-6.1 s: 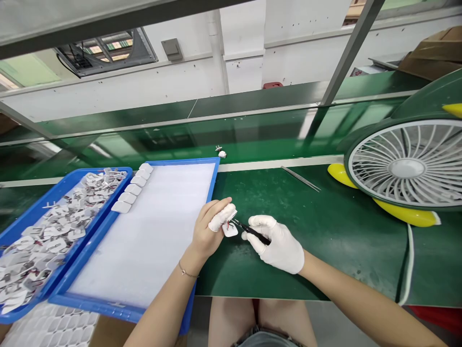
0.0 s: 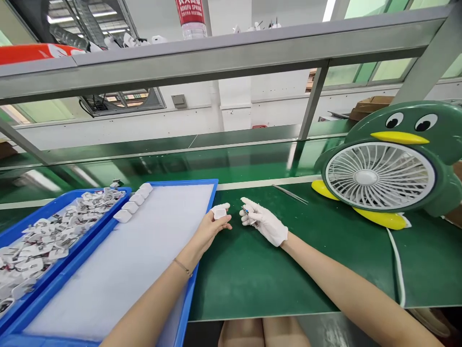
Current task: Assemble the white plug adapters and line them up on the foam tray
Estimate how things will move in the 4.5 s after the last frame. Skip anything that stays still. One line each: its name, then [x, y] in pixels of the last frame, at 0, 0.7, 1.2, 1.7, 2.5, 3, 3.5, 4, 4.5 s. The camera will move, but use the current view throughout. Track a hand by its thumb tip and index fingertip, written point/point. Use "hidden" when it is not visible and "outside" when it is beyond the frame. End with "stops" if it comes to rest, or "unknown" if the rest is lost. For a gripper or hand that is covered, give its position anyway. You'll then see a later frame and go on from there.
white adapter shell: [219, 212] [231, 221] [232, 221] [233, 224] [235, 227] [235, 217] [241, 227] [242, 231] [235, 222]
white plug cap with wired circuit board: [246, 210] [243, 216] [241, 219] [242, 222] [244, 225] [253, 214] [243, 205] [245, 218] [246, 239]
left hand: [232, 216]/[230, 208] [237, 228]/[234, 213] [234, 226]/[235, 213] [236, 228]/[237, 216] [241, 232]/[241, 221] [240, 224]/[236, 215] [245, 225]/[236, 223] [247, 233]/[240, 228] [239, 229]/[236, 210]
right hand: [247, 213]/[242, 198] [247, 221]/[240, 207] [247, 222]/[241, 204] [247, 224]/[238, 207] [248, 227]/[239, 213] [247, 224]/[253, 194] [241, 232]/[245, 214] [243, 232]/[247, 217] [245, 235]/[240, 233]

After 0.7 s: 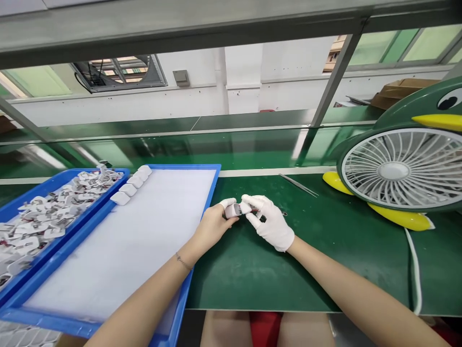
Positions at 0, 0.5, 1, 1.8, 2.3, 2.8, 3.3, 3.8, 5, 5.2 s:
white adapter shell: [232, 211] [233, 211] [234, 214] [237, 217] [237, 208] [244, 219] [244, 224] [238, 213] [243, 224] [242, 227]
white plug cap with wired circuit board: [245, 207] [244, 210] [244, 212] [247, 216] [257, 205] [247, 195] [249, 209] [249, 234] [261, 243] [260, 241]
left hand: [238, 219]/[236, 203] [235, 217]/[237, 202] [237, 219]/[239, 206] [243, 223]/[243, 211] [242, 215]/[239, 205] [248, 218]/[238, 214] [251, 226]/[242, 220] [241, 221]/[239, 200] [248, 238]/[239, 204] [247, 236]/[249, 217]
right hand: [250, 213]/[243, 197] [250, 213]/[244, 194] [249, 215]/[241, 196] [250, 218]/[241, 203] [250, 216]/[259, 184] [243, 224]/[249, 206] [245, 225]/[251, 209] [249, 229]/[244, 227] [255, 242]/[254, 240] [255, 240]/[251, 238]

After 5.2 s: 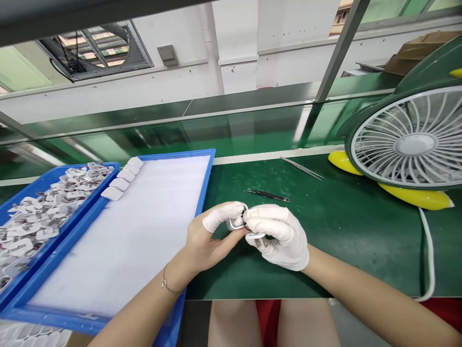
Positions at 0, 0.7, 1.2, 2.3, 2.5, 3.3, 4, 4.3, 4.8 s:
black tweezers: [268, 195] [268, 195] [255, 203] [257, 204] [257, 204] [257, 204] [256, 198] [256, 189] [256, 189]
white adapter shell: [236, 220] [223, 204] [236, 207] [235, 205] [233, 203] [230, 200] [222, 196] [229, 202] [240, 208]
white plug cap with wired circuit board: [256, 237] [213, 190] [248, 220] [246, 217] [243, 215] [242, 214] [236, 208] [242, 214] [259, 212]
left hand: [242, 229]/[243, 210] [224, 200]/[216, 200] [243, 215]/[240, 199] [242, 213]/[237, 196] [240, 211]/[236, 194] [236, 207]/[234, 193] [224, 201]/[221, 190] [228, 207]/[227, 193] [235, 216]/[246, 202]
right hand: [251, 235]/[246, 234] [261, 193]/[258, 185] [249, 202]/[249, 203] [245, 207]/[247, 208] [246, 207]/[248, 209] [248, 206]/[248, 208] [251, 200]/[249, 198] [249, 210]/[244, 188] [255, 218]/[253, 209]

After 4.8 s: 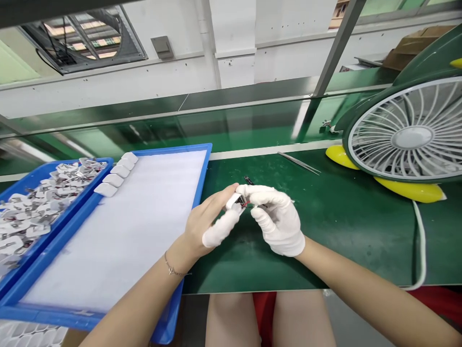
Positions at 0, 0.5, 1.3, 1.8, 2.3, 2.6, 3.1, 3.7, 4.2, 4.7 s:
black tweezers: [250, 182] [250, 182] [255, 188] [258, 197] [275, 207] [280, 207] [284, 206] [281, 207] [282, 204] [295, 207]
white adapter shell: [236, 202] [240, 213] [213, 198] [216, 190] [231, 205] [231, 206] [229, 207] stops
white plug cap with wired circuit board: [256, 205] [262, 210] [226, 181] [237, 188] [245, 193] [246, 194] [246, 194] [244, 194] [246, 197] [250, 214]
left hand: [231, 211]/[242, 196] [238, 221]/[241, 198] [220, 190]/[213, 192] [228, 198]/[214, 175] [234, 213]/[232, 193] [233, 211]/[233, 192] [230, 210]/[236, 193] [229, 209]/[236, 193] [231, 208]/[240, 195] [234, 214]/[236, 199]
right hand: [251, 212]/[249, 202] [261, 214]/[258, 214] [252, 194]/[264, 199] [245, 217]/[244, 212] [248, 215]/[252, 211] [251, 214]/[254, 210] [252, 211]/[255, 206] [250, 212]/[253, 209] [253, 209]/[255, 205] [260, 206]/[263, 199]

